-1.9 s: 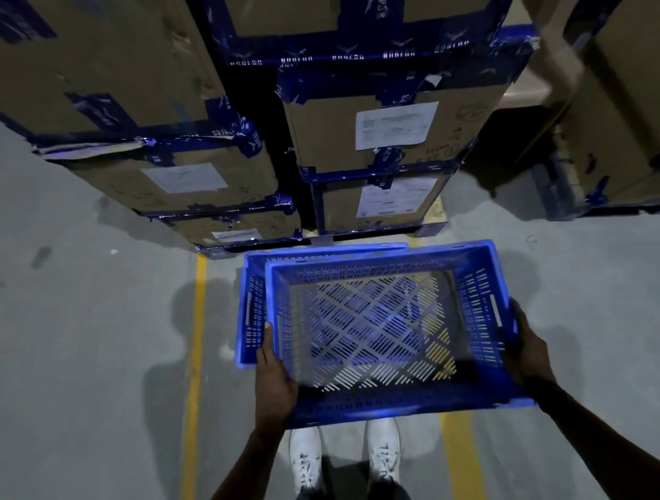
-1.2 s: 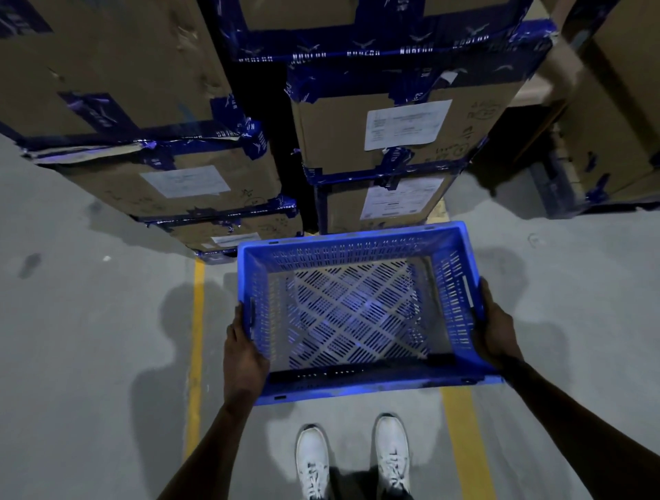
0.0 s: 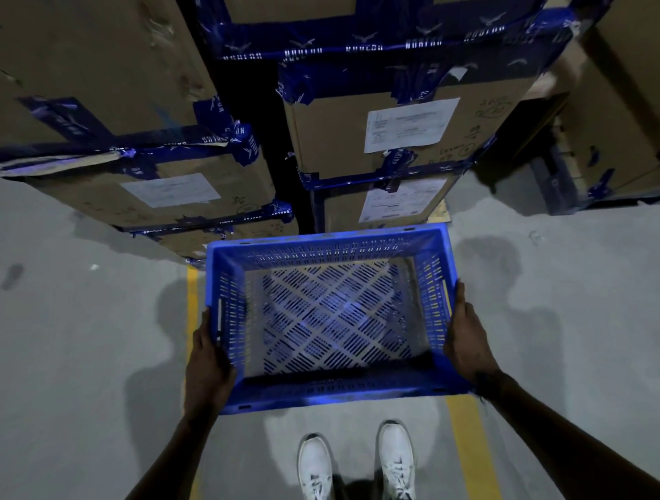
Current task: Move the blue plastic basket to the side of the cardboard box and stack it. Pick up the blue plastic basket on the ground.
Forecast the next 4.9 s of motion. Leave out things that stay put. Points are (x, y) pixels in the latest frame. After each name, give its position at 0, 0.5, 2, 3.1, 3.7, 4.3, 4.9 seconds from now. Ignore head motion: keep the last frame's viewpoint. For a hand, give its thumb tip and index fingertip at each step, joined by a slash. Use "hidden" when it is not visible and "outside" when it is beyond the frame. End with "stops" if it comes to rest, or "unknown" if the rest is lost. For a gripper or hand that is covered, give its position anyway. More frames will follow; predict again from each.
blue plastic basket with dusty grey bottom: (334, 318) (334, 318) (338, 316) (339, 319) (367, 310) stops
left hand: (231, 361)/(209, 311) (236, 364)/(208, 315) (234, 359)/(205, 310) (223, 483)/(235, 453) outside unknown
right hand: (449, 336)/(463, 281) (448, 337)/(461, 279) (445, 332)/(463, 281) (492, 430)/(488, 409) outside unknown

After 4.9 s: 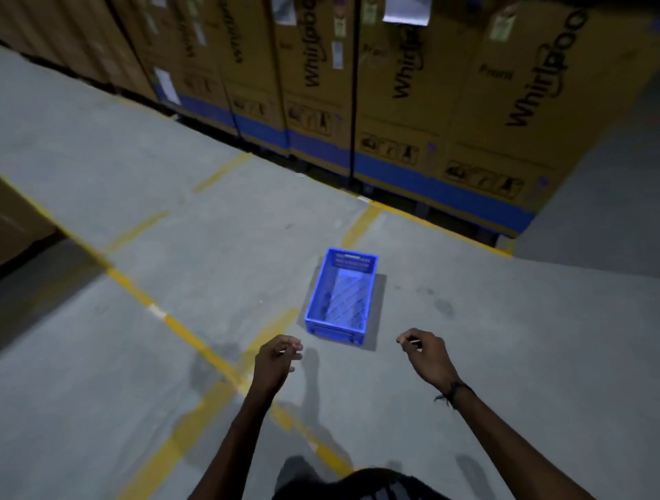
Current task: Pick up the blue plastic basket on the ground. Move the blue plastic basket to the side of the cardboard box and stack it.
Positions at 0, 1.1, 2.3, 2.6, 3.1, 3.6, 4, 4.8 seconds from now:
clean bright blue plastic basket: (343, 296) (343, 296) (347, 291) (345, 287) (321, 276) (288, 315) (254, 388) outside
left hand: (292, 349)/(299, 350) (312, 255)/(316, 257) (338, 324)/(333, 331) (331, 316)/(330, 329) (303, 312)/(302, 327) (314, 412)/(296, 432) outside outside
right hand: (404, 342)/(399, 346) (362, 210)/(360, 211) (353, 258)/(350, 252) (350, 252)/(345, 247) (332, 232)/(324, 226) (262, 242)/(239, 240) (177, 315)/(146, 323) (4, 448)/outside

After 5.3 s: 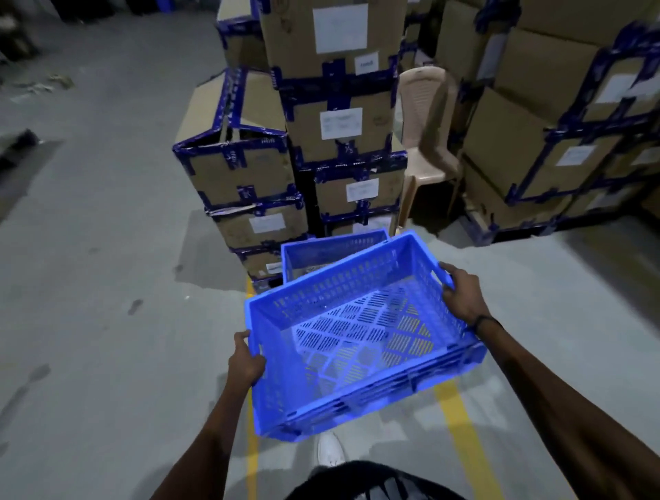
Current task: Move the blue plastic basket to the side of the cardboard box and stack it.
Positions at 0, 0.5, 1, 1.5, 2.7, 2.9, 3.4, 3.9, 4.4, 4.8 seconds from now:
clean bright blue plastic basket: (359, 335) (363, 259) (376, 223) (372, 229) (352, 236) (344, 234) (340, 231) (340, 232) (339, 236) (339, 237)
left hand: (261, 359)/(250, 339) (283, 277)/(276, 256) (315, 232)/(305, 219) (316, 237)/(309, 224) (296, 254)/(288, 236) (289, 259)/(280, 238) (286, 250)/(278, 234) (287, 252)/(280, 230) (286, 256)/(279, 230) (284, 257)/(278, 232)
right hand: (450, 291)/(444, 269) (445, 240)/(442, 220) (439, 219)/(439, 204) (428, 225)/(427, 212) (409, 230)/(411, 212) (401, 226)/(403, 210) (396, 222)/(399, 209) (393, 220)/(398, 205) (391, 225)/(397, 207) (391, 229)/(398, 209)

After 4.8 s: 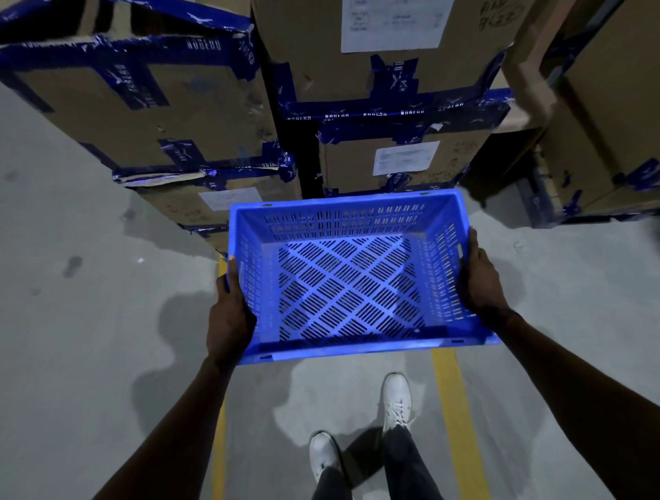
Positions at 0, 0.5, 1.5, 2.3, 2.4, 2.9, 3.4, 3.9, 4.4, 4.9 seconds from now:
clean bright blue plastic basket: (353, 278) (352, 278) (349, 296) (354, 296) (353, 295) (344, 281) (347, 270) (349, 267) (345, 264) (338, 265)
left hand: (245, 307)/(234, 260) (247, 307)/(235, 261) (279, 349)/(224, 309) (288, 359)/(228, 306) (289, 360)/(228, 306) (267, 272)/(233, 234) (261, 194)/(249, 207) (263, 191)/(251, 202) (262, 191)/(248, 204) (290, 231)/(290, 194)
right hand: (454, 267)/(476, 230) (456, 267)/(474, 226) (431, 344)/(487, 298) (429, 361)/(491, 302) (429, 361)/(491, 302) (441, 314)/(495, 317) (457, 302)/(487, 316) (451, 300)/(487, 315) (448, 295)/(486, 315) (434, 282)/(486, 276)

